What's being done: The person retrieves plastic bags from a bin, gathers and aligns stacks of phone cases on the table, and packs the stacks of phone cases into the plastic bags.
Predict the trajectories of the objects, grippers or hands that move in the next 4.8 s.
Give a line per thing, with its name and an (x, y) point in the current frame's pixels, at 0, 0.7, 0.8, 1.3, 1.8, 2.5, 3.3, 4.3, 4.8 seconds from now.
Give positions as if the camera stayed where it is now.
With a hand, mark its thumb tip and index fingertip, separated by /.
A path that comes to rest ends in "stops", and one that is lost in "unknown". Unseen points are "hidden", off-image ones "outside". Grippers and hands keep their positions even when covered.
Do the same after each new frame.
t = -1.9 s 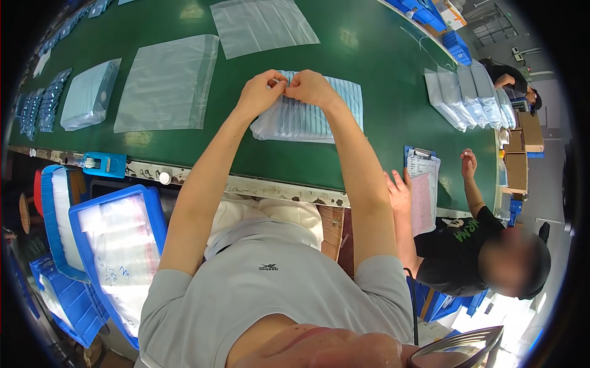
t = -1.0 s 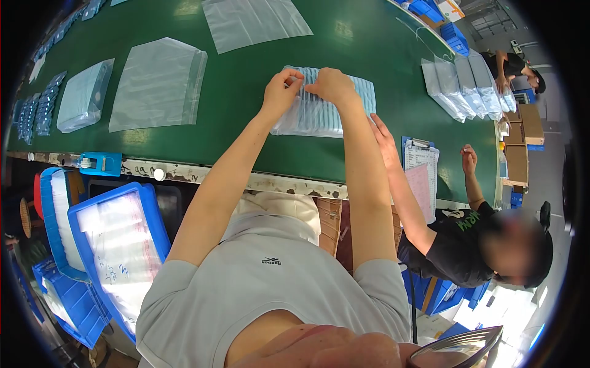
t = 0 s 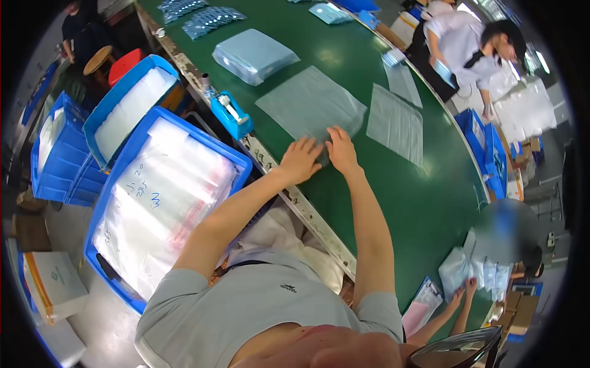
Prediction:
bagged stack of blue phone cases: (254, 56) (260, 59) (255, 62) (335, 131) (410, 218) (405, 205) (407, 212) stops
clear plastic bag: (312, 108) (319, 139) (333, 159) (326, 215) (361, 229) (333, 193) (327, 135) (341, 150) (341, 150)
left hand: (317, 163)/(320, 145) (250, 35)/(234, 30) (246, 40)/(228, 32) (323, 120)/(310, 102) (361, 231)/(372, 213) (332, 204)/(342, 189) (339, 195)/(345, 179) (333, 189)/(338, 176) (334, 190)/(340, 179)
right hand: (327, 143)/(329, 128) (336, 168)/(347, 151) (350, 188)/(356, 176) (341, 233)/(345, 229) (370, 240)/(374, 240) (390, 233)/(409, 224) (393, 237)/(414, 233) (397, 242)/(418, 241) (398, 243)/(418, 241)

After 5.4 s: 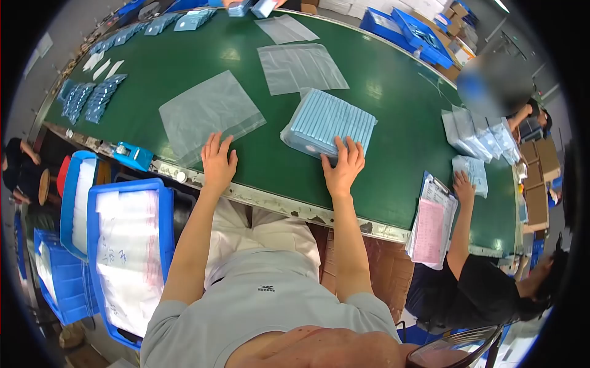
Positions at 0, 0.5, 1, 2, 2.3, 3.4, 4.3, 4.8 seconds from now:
right hand: (324, 156)/(337, 138) (326, 156)/(339, 138) (330, 156)/(344, 138) (337, 159)/(353, 142) stops

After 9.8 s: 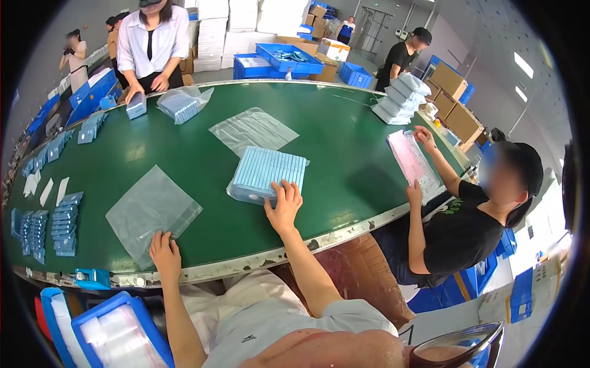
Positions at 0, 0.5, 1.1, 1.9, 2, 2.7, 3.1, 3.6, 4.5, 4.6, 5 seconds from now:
stack of blue phone cases: (66, 224) (66, 224) (65, 221) (92, 216) (95, 214) (99, 210) (120, 213) (84, 212) (69, 229) (71, 227) (90, 224)
left hand: (171, 242)/(167, 233) (173, 242)/(167, 233) (69, 226)/(60, 234) (84, 217)/(92, 226) (87, 213)/(97, 224) (100, 215)/(94, 229) (117, 217)/(113, 227) (85, 226)/(74, 227) (66, 238)/(52, 231) (68, 237)/(54, 229) (85, 232)/(92, 231)
right hand: (268, 201)/(275, 184) (251, 199)/(259, 176) (107, 199)/(104, 184) (89, 206)/(102, 205) (91, 209)/(102, 209) (106, 217)/(108, 202) (125, 216)/(135, 205) (95, 225)/(97, 193) (75, 240)/(76, 195) (79, 241)/(78, 196) (93, 227)/(91, 198)

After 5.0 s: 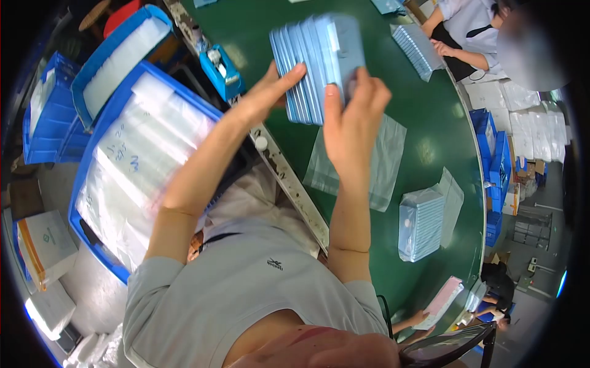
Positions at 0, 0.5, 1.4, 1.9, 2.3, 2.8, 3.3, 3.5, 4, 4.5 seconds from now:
stack of blue phone cases: (316, 69) (300, 92) (325, 116) stops
single blue phone case: (346, 60) (316, 72) (394, 134) (381, 175) (371, 174) (375, 181) (375, 181) (373, 181) (367, 173) (361, 169)
white insert sheet: hidden hidden (394, 134) (396, 176) (385, 176) (390, 185) (391, 186) (390, 187) (380, 178) (373, 171)
left hand: (300, 65)/(293, 59) (296, 93)/(280, 73) (391, 129)/(383, 125) (380, 168)/(376, 161) (365, 168)/(368, 161) (369, 174)/(375, 166) (370, 174)/(373, 170) (368, 172)/(372, 167) (361, 166)/(367, 159) (354, 162)/(358, 160)
right hand: (325, 89)/(363, 70) (314, 90)/(336, 83) (369, 178)/(392, 162) (380, 208)/(392, 207) (370, 214)/(374, 210) (370, 223)/(376, 221) (369, 226)/(376, 224) (368, 228)/(376, 224) (363, 221)/(368, 214) (355, 215)/(360, 206)

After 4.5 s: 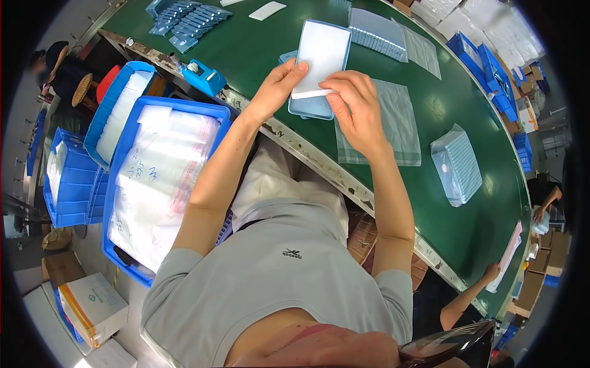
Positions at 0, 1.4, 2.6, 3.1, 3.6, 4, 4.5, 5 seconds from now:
clear plastic bag: (380, 124) (380, 124) (380, 124) (380, 124) (380, 124) (380, 124) (380, 124) (411, 150)
stack of blue phone cases: (288, 61) (288, 61) (333, 91) (324, 92) (329, 87) (327, 84) (376, 109) (445, 207)
single blue phone case: (319, 70) (308, 70) (354, 75) hidden hidden hidden hidden hidden
white insert sheet: (322, 59) (306, 59) hidden hidden hidden hidden hidden hidden
left hand: (304, 61)/(316, 69) (289, 64)/(305, 67) (309, 98)/(309, 99) (321, 87)/(297, 76) (329, 95)/(305, 76) (331, 90)/(310, 91) (353, 99)/(345, 114) (413, 177)/(410, 171)
right hand: (325, 96)/(326, 87) (306, 99)/(306, 88) (345, 93)/(360, 79) (328, 94)/(343, 87) (328, 99)/(355, 84) (336, 94)/(360, 73) (368, 125)/(395, 100) (431, 215)/(462, 206)

